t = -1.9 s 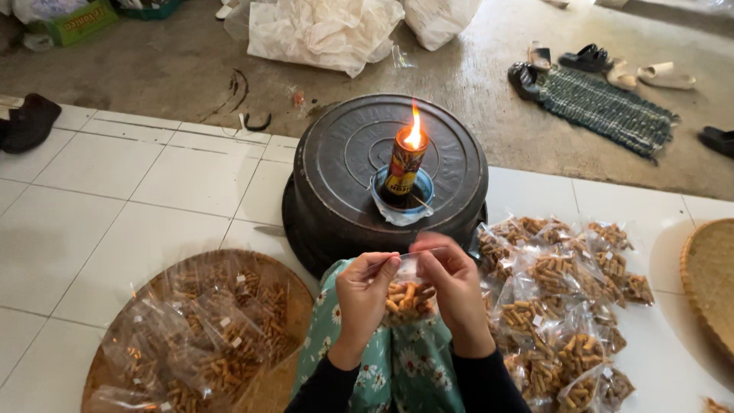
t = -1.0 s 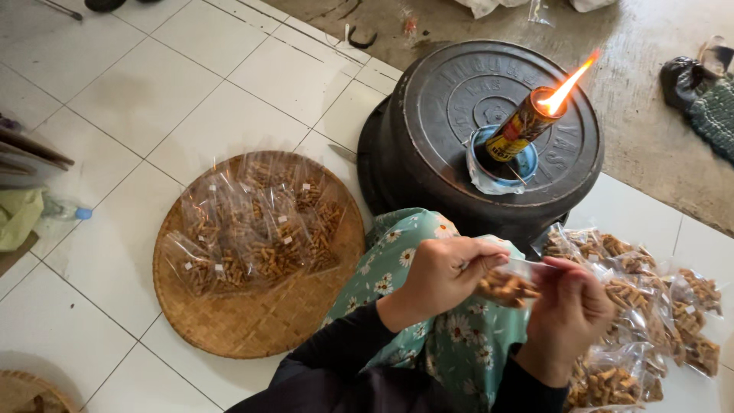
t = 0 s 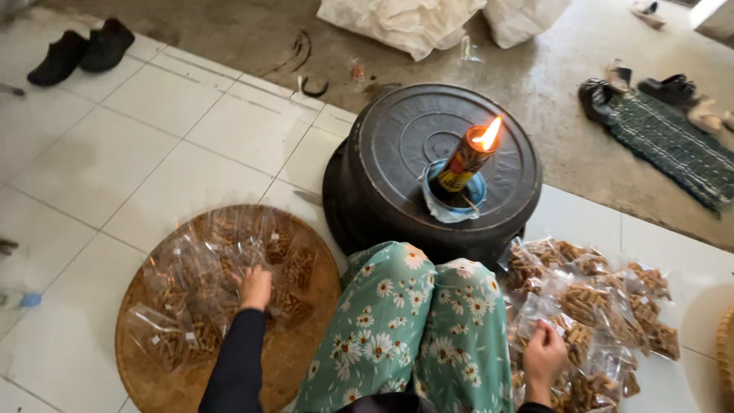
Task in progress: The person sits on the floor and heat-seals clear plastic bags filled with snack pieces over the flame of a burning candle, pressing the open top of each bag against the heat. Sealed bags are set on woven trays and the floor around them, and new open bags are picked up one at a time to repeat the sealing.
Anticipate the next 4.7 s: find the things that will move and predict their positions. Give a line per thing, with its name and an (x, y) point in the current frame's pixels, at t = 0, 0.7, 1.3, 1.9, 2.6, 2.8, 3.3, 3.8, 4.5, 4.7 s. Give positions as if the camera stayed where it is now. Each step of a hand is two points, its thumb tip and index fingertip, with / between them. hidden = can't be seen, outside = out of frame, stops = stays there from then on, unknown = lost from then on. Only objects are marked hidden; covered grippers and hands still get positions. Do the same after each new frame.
clear plastic bag of snack sticks: (239, 279) (412, 266) (427, 267) (428, 282) (431, 277) (429, 280) (430, 280) (427, 280) (439, 275) (434, 279)
left hand: (272, 282)/(272, 279) (405, 291)/(421, 276) (422, 253)/(418, 243) (422, 237)/(420, 233) (425, 254)/(422, 248) (429, 261)/(427, 247) (438, 253)/(434, 251) (431, 251)/(429, 252) (394, 240)/(395, 242) (433, 253)/(439, 239)
right hand: (543, 321)/(543, 318) (434, 269)/(434, 237) (459, 260)/(457, 259) (474, 265)/(468, 256) (466, 262)/(465, 253) (462, 261)/(464, 257) (455, 265)/(455, 250) (437, 254)/(441, 252) (466, 253)/(466, 256) (447, 261)/(447, 260)

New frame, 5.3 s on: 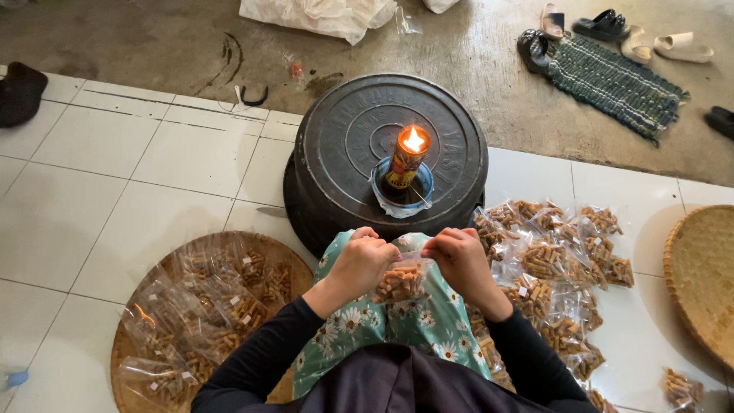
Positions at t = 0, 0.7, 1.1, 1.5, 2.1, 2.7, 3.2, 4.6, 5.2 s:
clear plastic bag of snack sticks: (401, 276) (397, 270) (418, 242) (424, 210) (423, 203) (425, 201) (429, 197) (442, 188) (454, 185)
left hand: (393, 257)/(394, 258) (392, 234)/(390, 232) (401, 212)/(402, 213) (397, 181)/(399, 185) (394, 176)/(397, 180) (397, 176)/(395, 180) (396, 174)/(394, 179) (401, 169)/(404, 170) (414, 166)/(415, 167)
right hand: (425, 250)/(429, 251) (419, 234)/(410, 232) (433, 204)/(427, 202) (427, 168)/(422, 171) (427, 162)/(423, 166) (430, 157)/(426, 162) (436, 154)/(432, 157) (453, 143)/(451, 147) (467, 139)/(465, 143)

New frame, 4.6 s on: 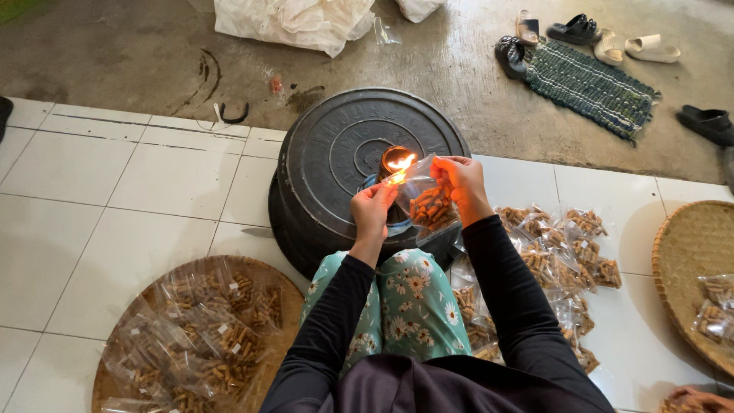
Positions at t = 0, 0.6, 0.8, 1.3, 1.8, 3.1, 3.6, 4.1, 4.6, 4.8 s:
clear plastic bag of snack sticks: (429, 201) (441, 197) (445, 197) (449, 196) (453, 193) (447, 191) (452, 192) (457, 191) (452, 192) (449, 192)
left hand: (387, 183)/(390, 184) (400, 179)/(401, 180) (404, 179)/(405, 179) (411, 180)/(411, 178) (410, 180)/(411, 179) (400, 178)/(401, 176) (409, 176)/(410, 175) (414, 174)/(414, 173) (408, 176)/(410, 175) (405, 176)/(407, 175)
right hand: (437, 155)/(436, 159) (451, 151)/(449, 155) (455, 152)/(454, 154) (460, 149)/(460, 152) (460, 144)/(459, 149) (451, 143)/(452, 147) (461, 143)/(460, 148) (465, 142)/(465, 146) (461, 143)/(460, 148) (458, 144)/(457, 149)

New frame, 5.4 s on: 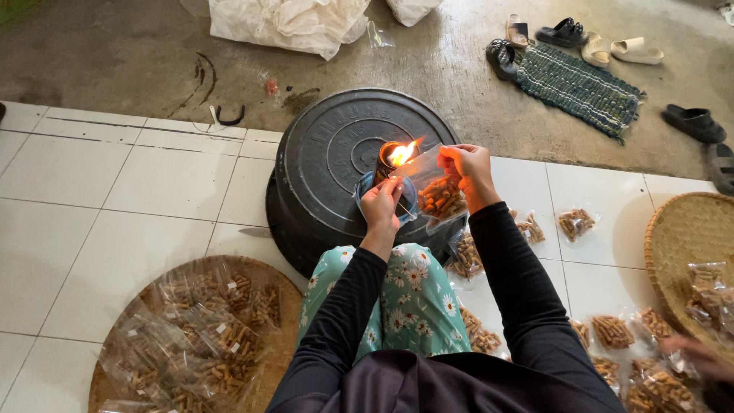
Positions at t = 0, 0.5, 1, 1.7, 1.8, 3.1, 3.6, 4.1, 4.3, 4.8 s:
clear plastic bag of snack sticks: (436, 192) (429, 194) (421, 195) (413, 198) (412, 199) (407, 206) (413, 200) (420, 197) (427, 194) (440, 232)
left hand: (394, 177)/(395, 177) (386, 180)/(386, 180) (378, 184)/(378, 184) (368, 189)/(370, 188) (366, 190)/(368, 190) (363, 198)/(365, 197) (370, 190)/(372, 190) (379, 181)/(380, 180) (385, 175)/(387, 175) (404, 214)/(406, 213)
right hand: (443, 145)/(442, 149) (434, 148)/(433, 153) (427, 151)/(426, 155) (417, 153)/(417, 157) (415, 153)/(415, 157) (414, 162)/(409, 165) (418, 155)/(417, 160) (427, 151)/(428, 157) (434, 149)/(435, 154) (473, 202)/(470, 205)

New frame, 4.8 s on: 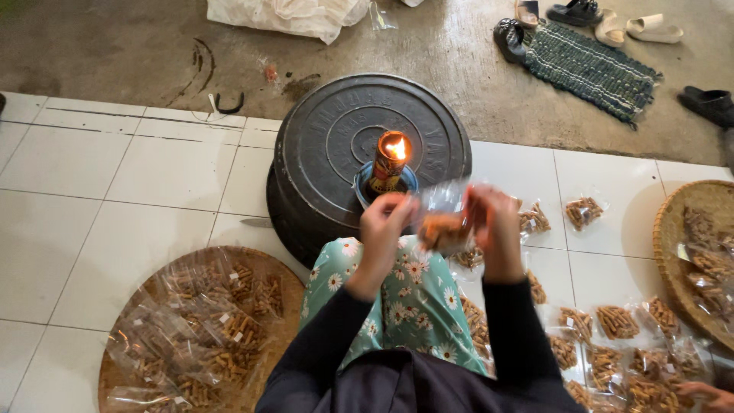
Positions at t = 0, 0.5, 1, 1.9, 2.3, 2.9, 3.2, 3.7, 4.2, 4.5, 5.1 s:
clear plastic bag of snack sticks: (443, 223) (401, 320) (396, 322) (404, 324) (502, 275) (525, 281) stops
clear plastic bag of snack sticks with white label: (268, 295) (268, 295) (268, 295) (268, 295) (268, 295) (256, 296) (274, 271) (367, 322) (394, 307) (394, 315) (393, 306)
left hand: (405, 205)/(408, 204) (371, 280)/(366, 271) (384, 283)/(384, 275) (387, 305)/(385, 301) (291, 268)/(291, 257) (275, 270)/(278, 261) (258, 295)/(263, 289) (351, 279)/(347, 280) (400, 314)/(385, 282) (363, 281)/(367, 275) (377, 284)/(376, 265)
right hand: (477, 192)/(474, 194) (411, 279)/(407, 268) (397, 279)/(391, 278) (426, 296)/(422, 290) (554, 274)/(554, 273) (492, 285)/(504, 282) (449, 247)/(449, 239) (375, 276)/(366, 256) (416, 277)/(411, 277) (427, 272)/(421, 275) (415, 281)/(414, 260)

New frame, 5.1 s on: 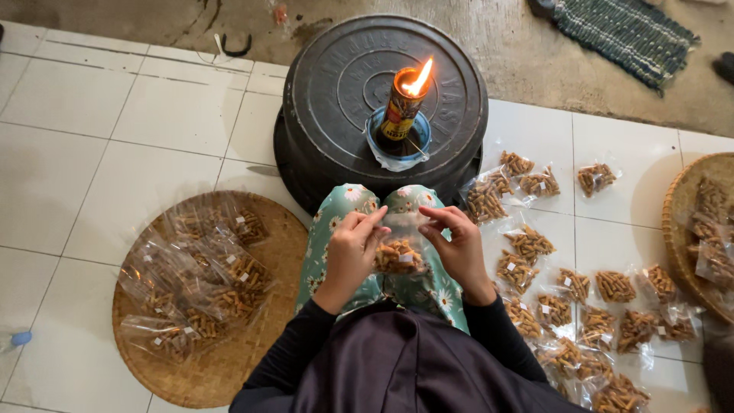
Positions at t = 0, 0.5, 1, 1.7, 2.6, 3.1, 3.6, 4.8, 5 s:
clear plastic bag of snack sticks with white label: (398, 249) (399, 249) (404, 252) (402, 251) (404, 247) (409, 209) (411, 181) (413, 164) (415, 161)
left hand: (383, 229)/(384, 210) (386, 226)/(390, 217) (397, 225)/(400, 223) (385, 231)/(381, 231) (409, 218)/(406, 218) (398, 182)/(398, 186) (388, 159)/(390, 162) (379, 148)/(387, 155) (380, 145)/(388, 152)
right hand: (421, 230)/(421, 209) (421, 224)/(420, 219) (406, 229)/(412, 224) (414, 226)/(419, 225) (422, 221)/(417, 217) (423, 181)/(415, 179) (423, 144)/(418, 145) (426, 127)/(420, 130) (427, 125)/(422, 128)

